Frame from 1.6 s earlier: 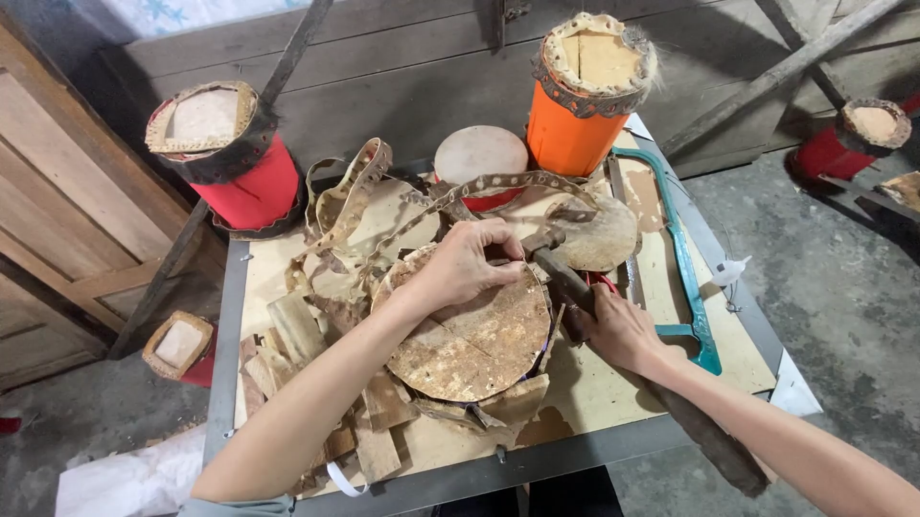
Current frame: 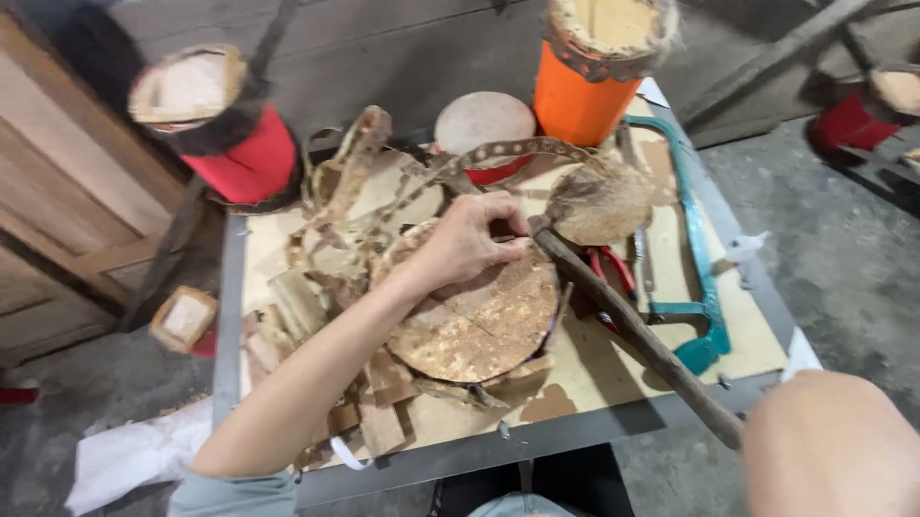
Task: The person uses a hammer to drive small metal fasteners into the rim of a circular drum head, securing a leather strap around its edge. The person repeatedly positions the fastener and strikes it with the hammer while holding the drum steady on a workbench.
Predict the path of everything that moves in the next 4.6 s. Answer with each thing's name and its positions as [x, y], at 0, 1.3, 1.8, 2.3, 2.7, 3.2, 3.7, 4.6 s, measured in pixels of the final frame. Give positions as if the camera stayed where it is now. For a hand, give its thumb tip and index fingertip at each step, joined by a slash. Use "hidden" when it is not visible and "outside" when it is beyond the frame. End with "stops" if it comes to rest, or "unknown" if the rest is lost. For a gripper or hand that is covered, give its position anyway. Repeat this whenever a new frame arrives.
round mottled hide drum head: [466, 307] [477, 302] [477, 301] [482, 306] [486, 307] [494, 309] [509, 341] [499, 340]
drum shell with wooden slats: [482, 392] [482, 392] [484, 403] [489, 411] [501, 411] [516, 420] [545, 442] [535, 438]
left hand: [523, 252]/[521, 244] [524, 228]/[538, 199] [413, 251]/[429, 228] [416, 252]/[438, 227] [409, 260]/[422, 234] [408, 305]/[409, 263] [431, 329]/[417, 277] [498, 257]/[511, 239]

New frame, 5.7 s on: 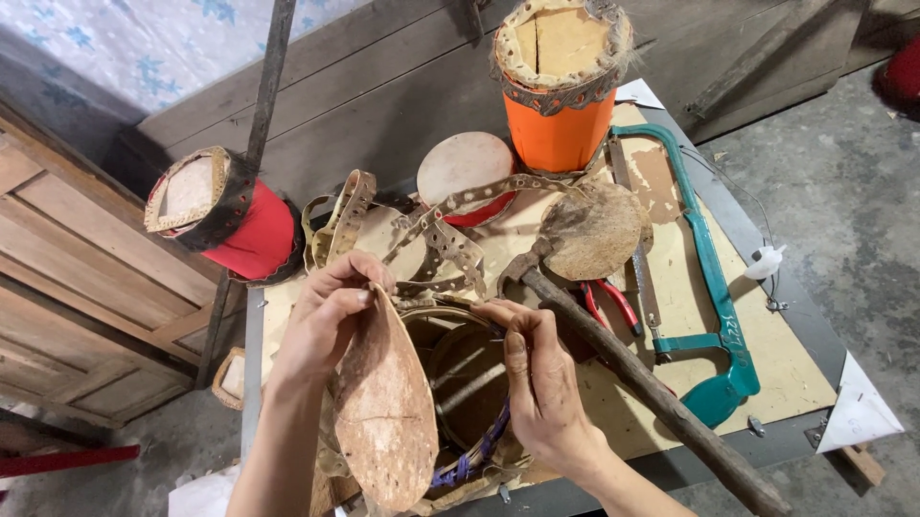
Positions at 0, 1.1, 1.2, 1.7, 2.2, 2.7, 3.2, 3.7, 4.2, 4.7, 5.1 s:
round mottled hide drum head: [385, 402] [416, 382] [419, 381] [423, 372] [419, 368] [434, 346] [453, 334] [455, 335] [453, 335] [453, 329] [456, 325]
drum shell with wooden slats: [467, 395] [442, 482] [445, 479] [451, 470] [449, 465] [457, 448] [468, 434] [471, 433] [470, 433] [472, 429] [475, 427]
small metal nail: hidden hidden hidden hidden [445, 272] [445, 252] [455, 241] stops
left hand: [367, 296]/[381, 285] [418, 291]/[444, 278] [416, 289]/[446, 278] [427, 285]/[433, 272] [435, 282]/[443, 267] [439, 263]/[450, 249] [454, 253]/[461, 242] [456, 252]/[465, 244] [450, 253]/[460, 245] [460, 260]/[461, 247] [461, 250]/[462, 240]
right hand: [514, 335]/[491, 313] [511, 324]/[496, 324] [509, 322]/[499, 324] [508, 313]/[500, 325] [502, 309]/[495, 322] [458, 260]/[456, 259] [468, 244]/[464, 241] [469, 245]/[469, 240] [469, 249]/[468, 250] stops

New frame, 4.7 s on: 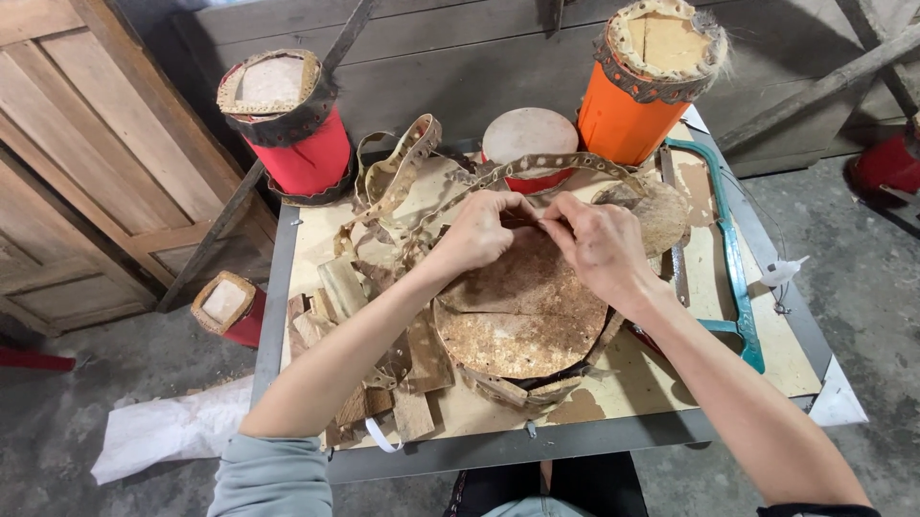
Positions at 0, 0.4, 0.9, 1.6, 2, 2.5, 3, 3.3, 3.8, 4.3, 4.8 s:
wooden-handled claw hammer: [691, 358] [691, 358] [691, 358] [691, 358] [657, 308] [655, 304] [764, 307] [676, 333] [661, 324] [681, 295] [668, 308]
round mottled hide drum head: [520, 299] [524, 296] [522, 294] [521, 302] [521, 300] [519, 303] [524, 303] [524, 303] [521, 305] [510, 313] [505, 315]
small metal nail: [539, 217] [541, 217] [542, 217] [549, 226] [552, 225] [547, 227] [547, 226] [548, 225] [544, 228] [537, 233] [531, 237]
left hand: [541, 238]/[544, 226] [543, 230]/[546, 220] [542, 229]/[547, 220] [551, 235]/[548, 227] [552, 234]/[547, 224] [551, 237]/[548, 228] [547, 234]/[544, 234] [549, 230]/[540, 238] [543, 233]/[539, 236] [537, 242]/[533, 240] [537, 245]/[528, 242]
right hand: [551, 233]/[553, 230] [555, 227]/[557, 228] [550, 227]/[551, 228] [659, 296]/[654, 287] [635, 328]/[643, 291] [632, 319]/[641, 278] [734, 292]/[715, 280] [658, 324]/[632, 262] [667, 348]/[646, 267] [687, 349]/[656, 259] [665, 348]/[640, 270]

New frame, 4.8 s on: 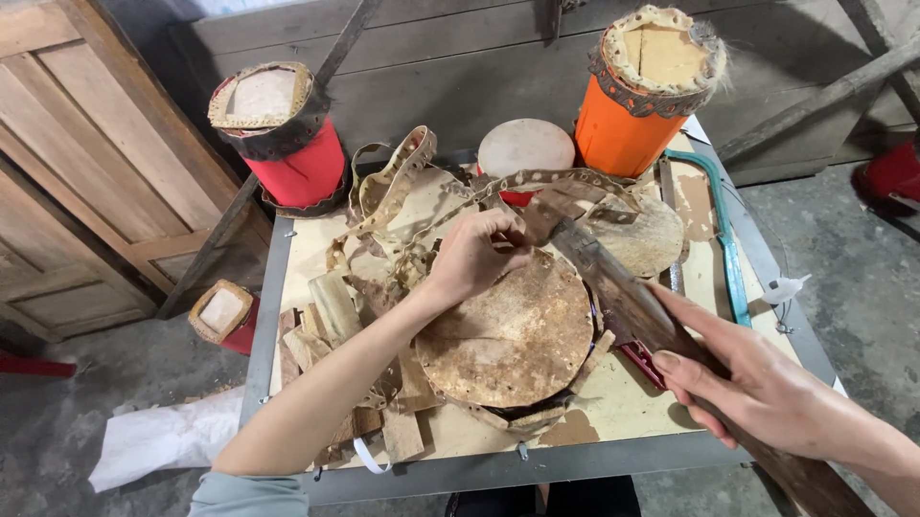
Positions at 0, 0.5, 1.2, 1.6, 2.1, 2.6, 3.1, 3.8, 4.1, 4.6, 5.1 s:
wooden-handled claw hammer: [664, 337] [674, 321] [676, 325] [670, 334] [667, 332] [668, 330] [670, 331] [672, 325] [671, 326] [670, 334] [695, 370]
right hand: [665, 368]/[641, 286] [678, 367]/[650, 282] [678, 373]/[656, 283] [668, 377]/[648, 288] [673, 371]/[651, 287] [670, 373]/[652, 284] [670, 371]/[649, 287] [673, 367]/[653, 281] [674, 368]/[649, 284] [674, 371]/[652, 285] [699, 400]/[670, 313]

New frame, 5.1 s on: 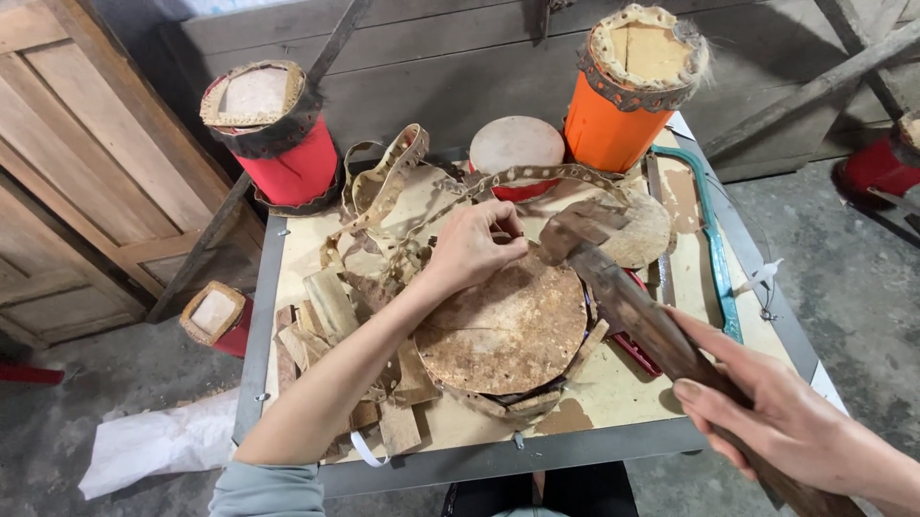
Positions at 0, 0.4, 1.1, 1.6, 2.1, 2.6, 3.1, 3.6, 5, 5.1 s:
wooden-handled claw hammer: [678, 359] [680, 359] [678, 355] [670, 336] [663, 334] [677, 326] [704, 327] [666, 331] [642, 358] [642, 358]
left hand: [518, 245]/[515, 245] [522, 239]/[516, 244] [526, 236]/[526, 234] [524, 244]/[529, 247] [527, 246]/[533, 244] [528, 250]/[523, 255] [537, 254]/[526, 254] [529, 250]/[526, 246] stops
right hand: [683, 388]/[655, 304] [671, 377]/[644, 299] [673, 377]/[646, 300] [664, 367]/[645, 281] [658, 363]/[633, 284] [666, 366]/[645, 280] [680, 342]/[677, 263] [620, 296]/[616, 252] [543, 241]/[548, 238] [544, 238]/[547, 238]

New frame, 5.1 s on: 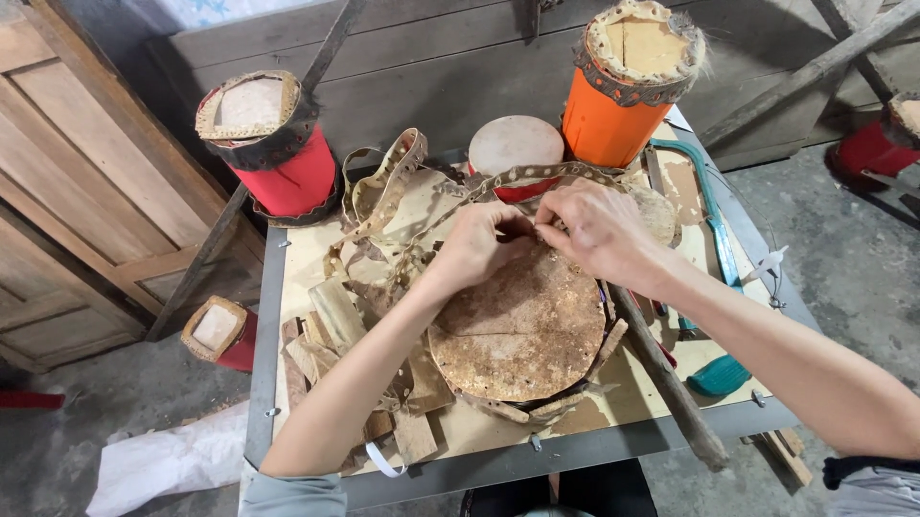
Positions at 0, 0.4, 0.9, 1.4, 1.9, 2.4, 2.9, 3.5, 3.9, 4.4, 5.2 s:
wooden-handled claw hammer: [647, 345] [647, 345] [647, 345] [647, 345] [647, 345] [647, 345] [647, 345] [647, 345] [647, 345] [647, 345] [694, 322]
round mottled hide drum head: [516, 322] [520, 320] [521, 327] [521, 330] [528, 328] [537, 314] [536, 310] [531, 307] stops
drum shell with wooden slats: [525, 412] [530, 411] [531, 418] [529, 421] [533, 418] [541, 402] stops
small metal nail: [535, 228] [542, 232] [539, 237] hidden hidden hidden hidden hidden [547, 224] [557, 233] [550, 233]
left hand: [531, 250]/[535, 236] [525, 242]/[537, 234] [528, 251]/[542, 242] [524, 251]/[537, 243] [527, 253]/[538, 250] [536, 239]/[553, 231] [526, 237]/[554, 224] [554, 237]/[555, 225] [547, 232]/[556, 224] [557, 238]/[554, 231] [553, 239]/[550, 228]
right hand: [547, 232]/[550, 232] [558, 241]/[555, 240] [549, 248]/[551, 241] [556, 241]/[551, 236] [584, 235]/[544, 227] [559, 230]/[556, 230] [558, 225]/[560, 230] [561, 235]/[558, 223] [572, 244]/[563, 232] [647, 229]/[644, 217] [654, 298]/[658, 271]

